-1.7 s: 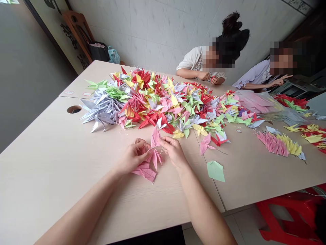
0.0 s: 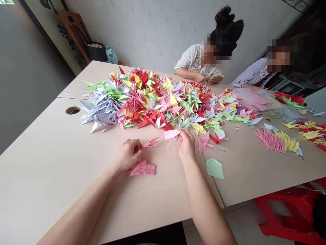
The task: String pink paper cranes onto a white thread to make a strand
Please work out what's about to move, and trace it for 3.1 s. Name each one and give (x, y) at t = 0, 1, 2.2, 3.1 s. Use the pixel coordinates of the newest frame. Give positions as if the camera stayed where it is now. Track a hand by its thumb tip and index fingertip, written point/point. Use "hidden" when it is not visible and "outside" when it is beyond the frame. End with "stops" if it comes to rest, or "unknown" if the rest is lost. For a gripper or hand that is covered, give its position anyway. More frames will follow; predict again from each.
white thread: (162, 139) (168, 144) (172, 145) (173, 144)
left hand: (139, 151)/(138, 153) (146, 146)/(144, 150) (147, 144)/(145, 150) (145, 141)/(143, 144)

